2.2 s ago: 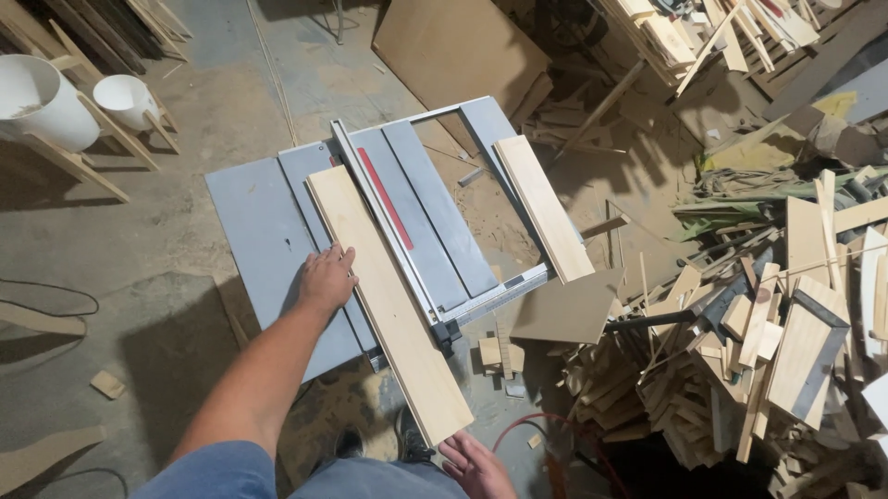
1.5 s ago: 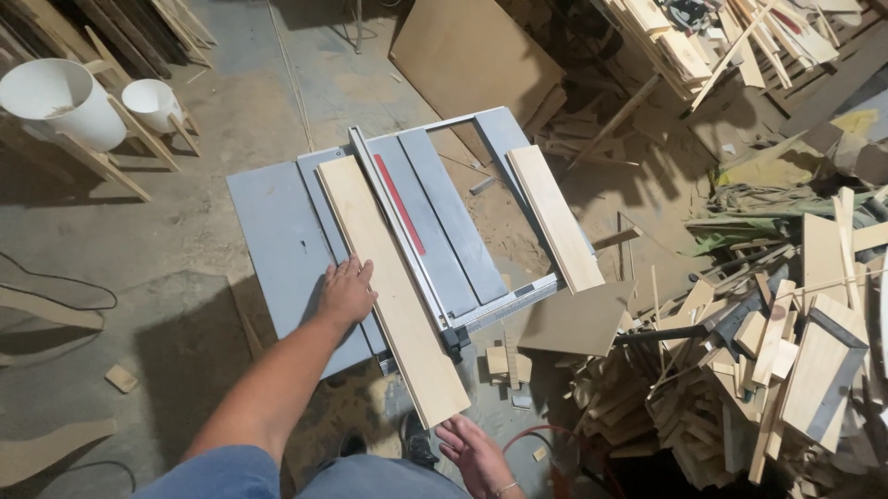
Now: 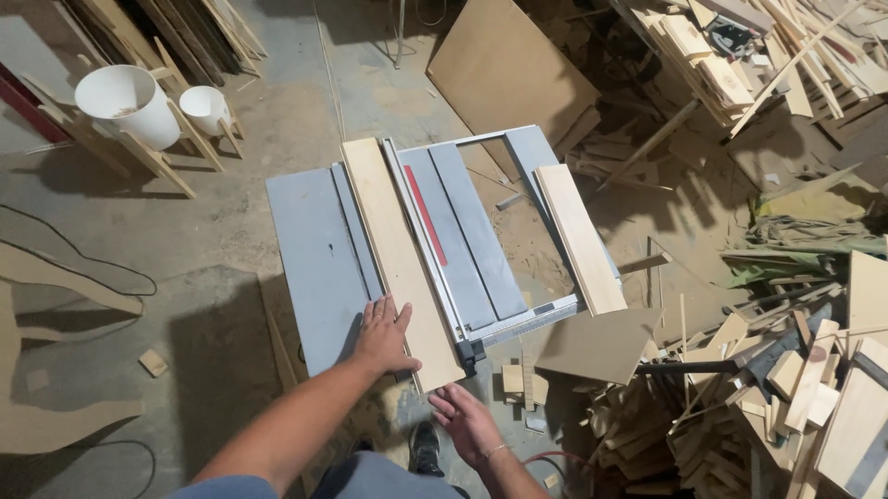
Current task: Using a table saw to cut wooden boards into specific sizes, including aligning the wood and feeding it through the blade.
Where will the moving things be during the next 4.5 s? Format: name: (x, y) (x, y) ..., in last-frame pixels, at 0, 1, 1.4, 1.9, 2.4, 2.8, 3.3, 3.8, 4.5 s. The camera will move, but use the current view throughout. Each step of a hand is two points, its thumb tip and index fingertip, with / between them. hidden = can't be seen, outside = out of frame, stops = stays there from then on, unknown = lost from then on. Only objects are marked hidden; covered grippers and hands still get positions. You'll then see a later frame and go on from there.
long wide pine board: (398, 259) (393, 238) (397, 231) (392, 223) (387, 215) (383, 208) (380, 204) (379, 198) (376, 190)
left hand: (419, 368)/(409, 304) (426, 366)/(410, 300) (425, 354)/(415, 311) (421, 343)/(417, 313) (415, 331)/(410, 300) (411, 323)/(406, 293) (408, 318)/(404, 287) (405, 312)/(402, 281) (403, 301)/(399, 272)
right hand: (450, 387)/(444, 389) (438, 358)/(437, 365) (437, 353)/(429, 349) (487, 317)/(490, 298) (494, 333)/(487, 296) (493, 333)/(477, 290) (489, 328)/(477, 289) stops

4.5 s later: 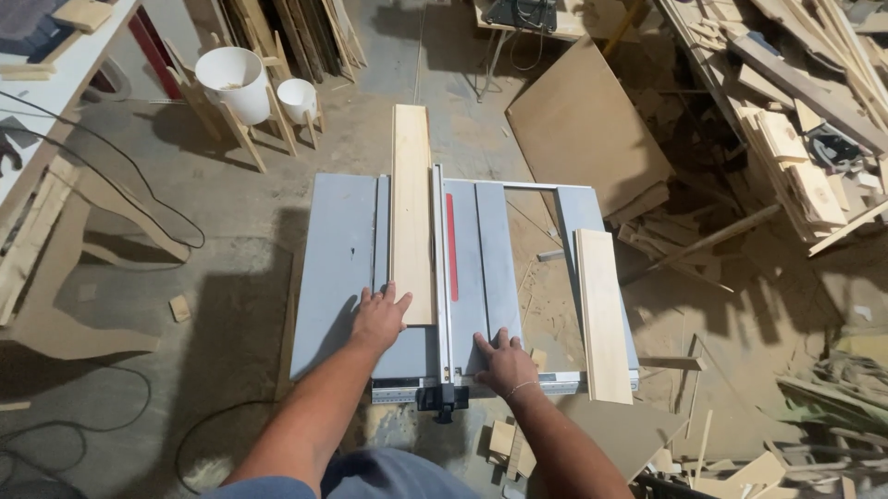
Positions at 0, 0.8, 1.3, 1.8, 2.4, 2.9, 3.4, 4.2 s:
long wide pine board: (411, 212) (409, 198) (416, 191) (416, 184) (413, 180) (413, 172) (414, 159) (424, 147)
thin wood offcut sliver: hidden hidden hidden hidden (434, 184) (433, 185) (433, 163) (612, 86)
left hand: (404, 326)/(409, 296) (405, 312)/(410, 283) (407, 306)/(414, 277) (407, 298)/(412, 271) (402, 293)/(410, 272) (402, 283)/(410, 265) (404, 266)/(407, 253) (401, 245)/(394, 218)
right hand: (478, 378)/(476, 335) (473, 378)/(473, 330) (478, 373)/(476, 330) (475, 214)/(483, 208) (422, 162)/(427, 170) (431, 163)/(438, 171) (432, 145)/(435, 152) (580, 126)/(578, 131)

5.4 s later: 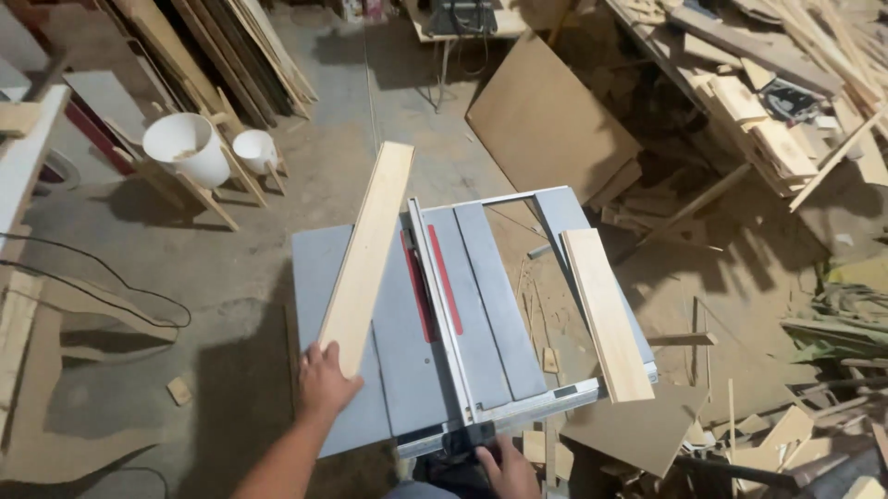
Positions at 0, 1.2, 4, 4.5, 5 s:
long wide pine board: (365, 258) (353, 319) (360, 355) stops
left hand: (357, 378)/(335, 348) (353, 474)/(335, 433) outside outside outside
right hand: (479, 450)/(489, 452) (324, 487)/(320, 476) unknown

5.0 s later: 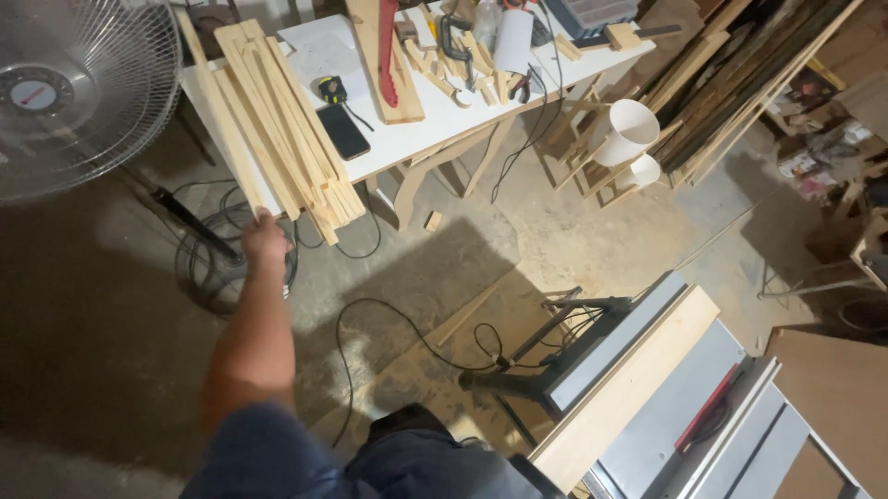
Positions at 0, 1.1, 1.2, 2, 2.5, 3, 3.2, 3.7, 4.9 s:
longer narrow wood strip: (222, 114) (660, 415) (663, 423) (662, 410) (665, 411) (664, 409) (662, 409) (661, 408) (672, 421)
shorter narrow wood strip: (247, 143) (600, 421) (591, 421) (576, 398) stops
left hand: (262, 209)/(274, 224) (558, 475)/(530, 455) (553, 469)/(526, 454) (527, 444)/(511, 440) (526, 447)/(512, 443) (526, 446)/(512, 446) (522, 444)/(509, 444) (525, 445)/(512, 445) (525, 446)/(515, 452)
right hand: (569, 482)/(560, 475) (590, 472)/(580, 457) (585, 478)/(573, 469) (563, 479)/(574, 481) (575, 479)/(579, 481) (577, 474)/(580, 481) (576, 475)/(579, 481) (575, 476)/(582, 478) (598, 497)/outside

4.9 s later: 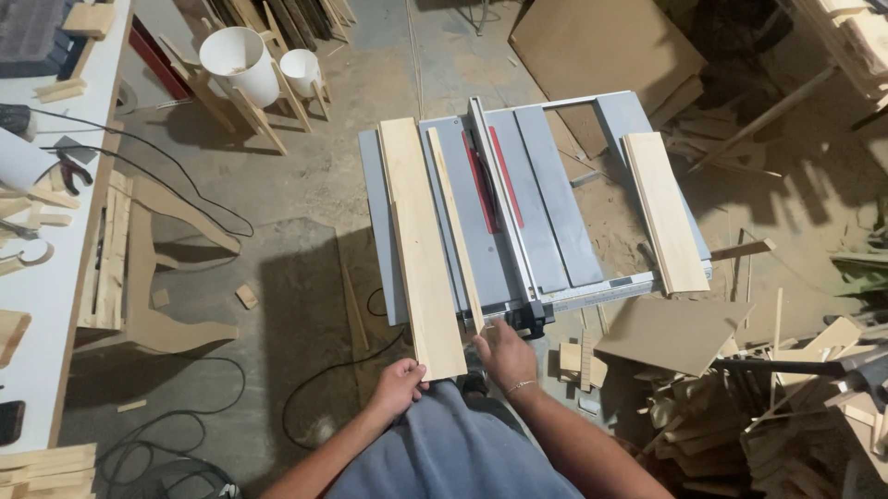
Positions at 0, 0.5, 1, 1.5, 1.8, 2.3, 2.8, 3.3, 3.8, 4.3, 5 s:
long wide pine board: (419, 247) (421, 245) (421, 246) (416, 239) (395, 239) (395, 239) (397, 237) (397, 236) (412, 244) stops
shorter narrow wood strip: (408, 292) (431, 301) (491, 281) (489, 282) (488, 278) (484, 274) (483, 275) (480, 276) (479, 277) (479, 277) (491, 265)
left hand: (423, 366)/(421, 379) (453, 371)/(452, 380) (416, 326)/(420, 338) (405, 326)/(414, 337) (403, 326)/(422, 343) (401, 326)/(425, 343) (395, 324)/(425, 342) (396, 322)/(425, 342) (415, 322)/(406, 336) (420, 333)/(399, 345) (430, 345)/(423, 355)
right hand: (474, 339)/(489, 324) (467, 346)/(467, 354) (507, 345)/(502, 350) (500, 354)/(502, 351) (498, 351)/(498, 352) (493, 346)/(492, 352) (493, 345)/(493, 352) (493, 348)/(498, 347) (489, 346)/(504, 334) (492, 350)/(502, 330) (478, 331)/(484, 304)

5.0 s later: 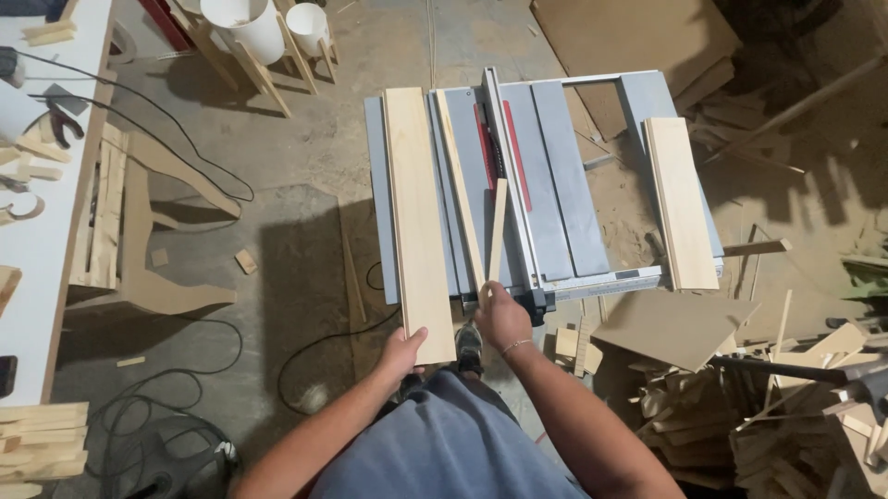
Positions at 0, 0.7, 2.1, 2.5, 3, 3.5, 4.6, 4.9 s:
longer narrow wood strip: (462, 202) (450, 179) (442, 222) (439, 224) (440, 220) (440, 220) (442, 224) (441, 231)
left hand: (427, 328)/(420, 337) (430, 329)/(417, 335) outside/(607, 461) (457, 319)/(457, 295) (452, 280)/(453, 285) stops
right hand: (477, 317)/(485, 290) (474, 283)/(473, 253) (454, 341)/(469, 308) (453, 373)/(463, 331) (464, 371)/(460, 338) (460, 371)/(458, 339) (456, 366)/(456, 338) (450, 357)/(456, 352)

